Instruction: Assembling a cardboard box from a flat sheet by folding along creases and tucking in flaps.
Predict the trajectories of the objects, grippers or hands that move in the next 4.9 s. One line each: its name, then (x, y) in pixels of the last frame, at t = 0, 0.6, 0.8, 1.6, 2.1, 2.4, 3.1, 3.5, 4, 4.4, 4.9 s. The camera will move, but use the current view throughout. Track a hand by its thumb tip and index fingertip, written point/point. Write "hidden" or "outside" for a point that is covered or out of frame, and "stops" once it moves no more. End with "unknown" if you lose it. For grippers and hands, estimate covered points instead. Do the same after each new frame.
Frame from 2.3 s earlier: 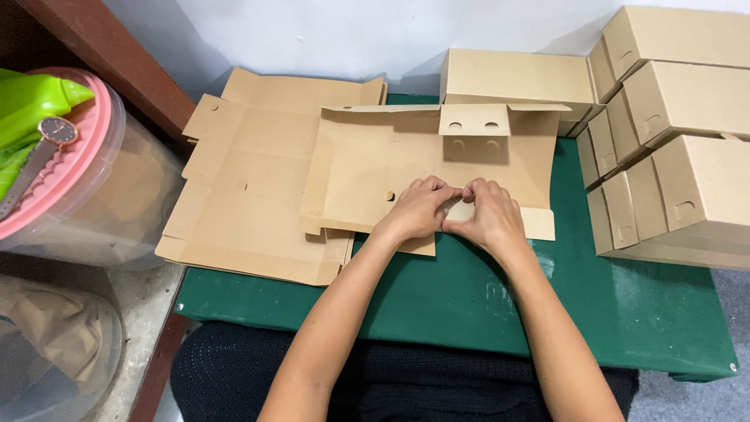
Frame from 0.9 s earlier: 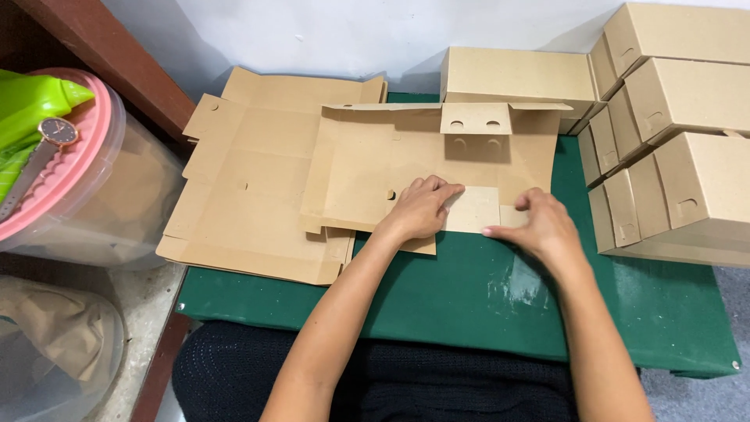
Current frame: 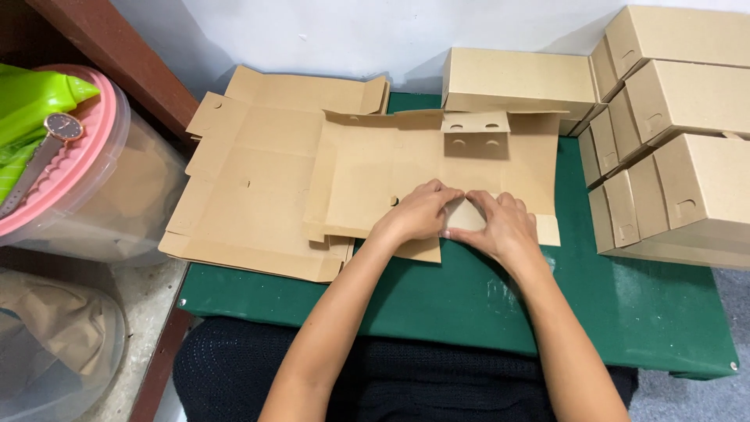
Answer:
brown cardboard box blank with locking tabs: (436, 171) (451, 189) (450, 189) (452, 188) (450, 188) (450, 188) (450, 187) (450, 187) (457, 189) stops
left hand: (443, 211)/(461, 198) (423, 267)/(427, 231) (420, 242)/(427, 213) (418, 234)/(420, 222) (414, 236)/(419, 224) (415, 236)/(419, 224) (415, 238)/(420, 225) (416, 234)/(423, 223) (388, 257)/(396, 242) (388, 241)/(390, 233) (380, 234)/(389, 233)
right hand: (445, 231)/(469, 197) (469, 256)/(470, 227) (462, 259)/(471, 227) (416, 251)/(430, 233) (446, 256)/(459, 250) (412, 253)/(434, 246) (443, 254)/(467, 244) (409, 253)/(431, 243) (421, 255)/(440, 245) (413, 254)/(436, 244) (374, 249)/(398, 239)

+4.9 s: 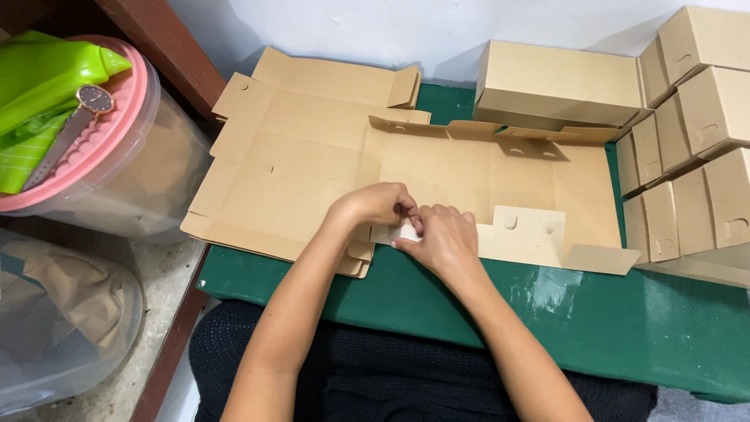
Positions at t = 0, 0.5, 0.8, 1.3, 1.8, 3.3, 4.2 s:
left hand: (401, 228)/(411, 228) (397, 223)/(413, 218) (398, 224)/(405, 219) (363, 271)/(372, 242) (360, 240)/(367, 238) (372, 226)/(376, 225) (374, 224)/(379, 217)
right hand: (395, 243)/(421, 234) (396, 244)/(403, 236) (384, 242)/(405, 240) (378, 240)/(406, 243) (379, 241)/(406, 245) (390, 244)/(406, 242) (392, 245)/(405, 240)

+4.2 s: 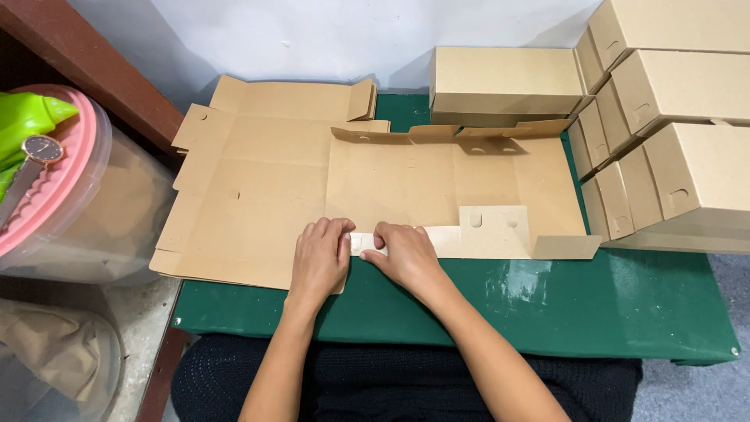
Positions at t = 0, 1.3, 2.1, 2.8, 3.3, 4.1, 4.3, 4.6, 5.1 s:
brown cardboard box blank with locking tabs: (455, 188) (451, 191) (462, 168) (456, 168) stops
left hand: (346, 237)/(351, 231) (338, 194)/(336, 168) (395, 168)/(395, 128) (386, 177)/(388, 187) (346, 213)/(366, 202) (371, 243)/(383, 210) (380, 248)/(382, 207) (389, 273)/(396, 213) (397, 277)/(392, 205)
right hand: (367, 256)/(379, 250) (500, 305)/(492, 293) (433, 240)/(431, 216) (562, 221)/(548, 203) (564, 233)/(544, 216) (559, 236)/(560, 203) (556, 234)/(560, 204) (553, 233)/(557, 204) (559, 229)/(561, 204)

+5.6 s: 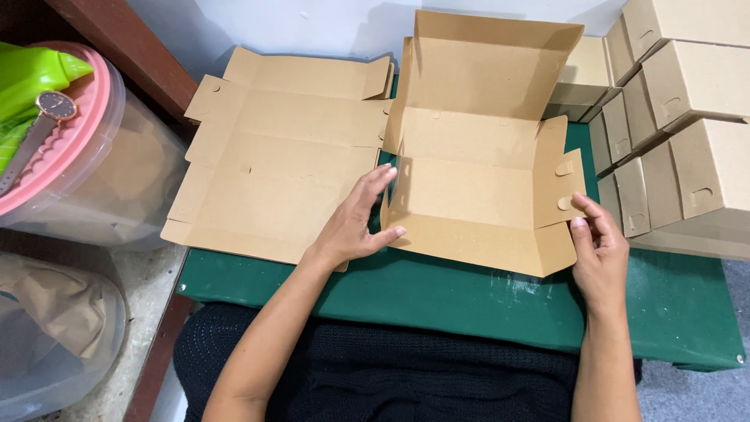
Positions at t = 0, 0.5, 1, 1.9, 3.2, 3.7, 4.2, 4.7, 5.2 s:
brown cardboard box blank with locking tabs: (471, 155) (471, 153) (471, 151) (471, 147) (476, 129) stops
left hand: (403, 229)/(395, 171) (355, 195)/(373, 166) (383, 206)/(378, 178) (390, 222)/(387, 183) (407, 185)/(400, 172) (385, 169)/(391, 156) (390, 172)/(381, 147) (392, 180)/(381, 149) (397, 180)/(384, 150)
right hand: (578, 219)/(577, 197) (577, 226)/(580, 197) (550, 233)/(582, 196) (540, 255)/(557, 214) (430, 203)/(438, 183) (393, 185)/(406, 180) (397, 189)/(403, 179) (396, 199)/(403, 181) (407, 184)/(406, 192)

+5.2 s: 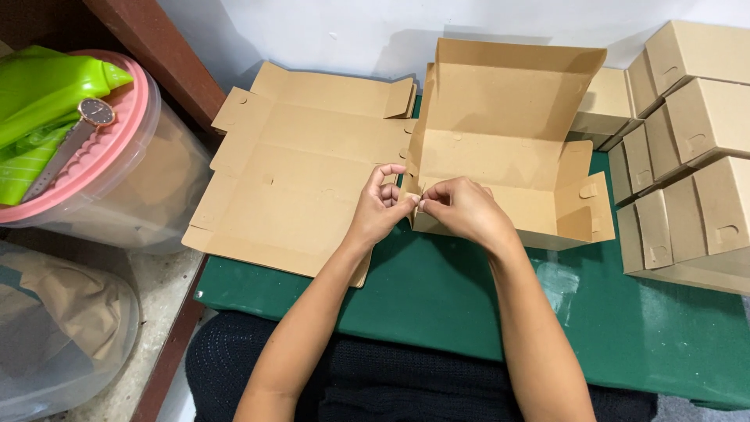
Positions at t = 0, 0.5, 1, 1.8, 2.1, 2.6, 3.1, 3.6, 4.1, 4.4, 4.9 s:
left hand: (415, 201)/(403, 170) (406, 195)/(403, 172) (413, 194)/(408, 176) (431, 221)/(423, 198) (439, 224)/(429, 202) (564, 254)/(584, 219) (565, 241)/(578, 227) (562, 222)/(587, 212) (562, 215)/(567, 216) (564, 212)/(570, 213) (574, 219)/(575, 221)
right hand: (425, 206)/(424, 214) (420, 204)/(423, 213) (430, 199)/(432, 212) (437, 189)/(432, 185) (569, 190)/(569, 182) (608, 215)/(611, 198) (597, 223)/(607, 204) (578, 222)/(601, 204) (571, 227)/(599, 209) (574, 225)/(592, 208) (576, 225)/(584, 220)

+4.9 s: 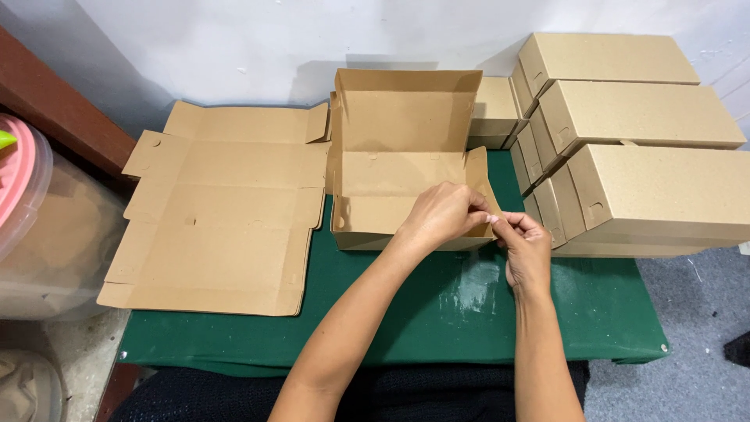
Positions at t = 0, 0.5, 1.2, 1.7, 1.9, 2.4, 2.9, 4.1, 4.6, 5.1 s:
brown cardboard box blank with locking tabs: (405, 168) (406, 168) (405, 169) (405, 170) (406, 170) (403, 171) (402, 170) (405, 175) (408, 175) (418, 176)
left hand: (484, 214)/(486, 216) (487, 213)/(489, 218) (485, 218)/(489, 216) (480, 229)/(486, 209) (487, 234)/(481, 209) (472, 232)/(480, 223) (472, 226)/(475, 229) (317, 165)/(318, 162) (334, 187)/(331, 202) (340, 208)/(331, 216)
right hand: (491, 219)/(497, 213) (492, 220)/(504, 209) (492, 216)/(495, 225) (496, 214)/(493, 225) (494, 216)/(494, 227) (493, 214)/(496, 213) (490, 215)/(495, 211) (475, 187)/(490, 179) (326, 154)/(316, 148) (348, 163)/(347, 161)

